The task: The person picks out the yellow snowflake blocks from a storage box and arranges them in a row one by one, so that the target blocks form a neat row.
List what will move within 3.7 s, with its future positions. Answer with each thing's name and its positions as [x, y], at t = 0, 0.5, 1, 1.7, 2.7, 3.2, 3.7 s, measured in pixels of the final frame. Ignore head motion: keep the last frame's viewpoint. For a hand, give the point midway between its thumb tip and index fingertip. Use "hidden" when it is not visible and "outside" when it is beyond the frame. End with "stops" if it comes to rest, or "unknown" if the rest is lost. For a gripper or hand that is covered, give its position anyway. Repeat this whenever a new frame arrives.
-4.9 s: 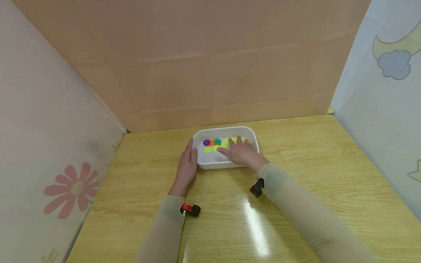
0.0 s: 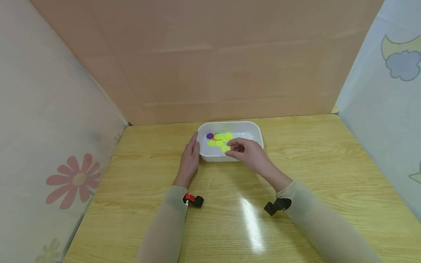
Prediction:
yellow snowflake block: [226, 148] [216, 167] [211, 176] [209, 180] stops
right hand: [230, 151] [219, 169] [214, 178] [212, 182] [213, 182] [221, 163] [233, 133]

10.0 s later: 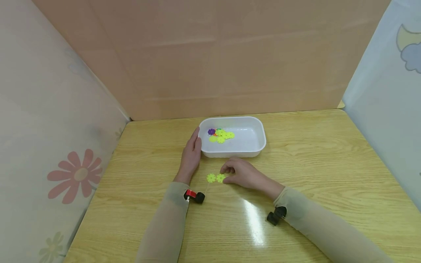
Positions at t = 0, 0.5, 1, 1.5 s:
right hand: [225, 180] [226, 176] [230, 155] [233, 132]

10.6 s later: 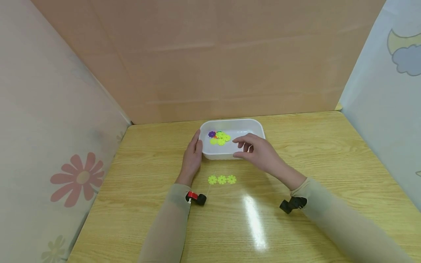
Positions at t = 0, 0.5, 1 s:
right hand: [237, 151] [233, 133] [230, 129]

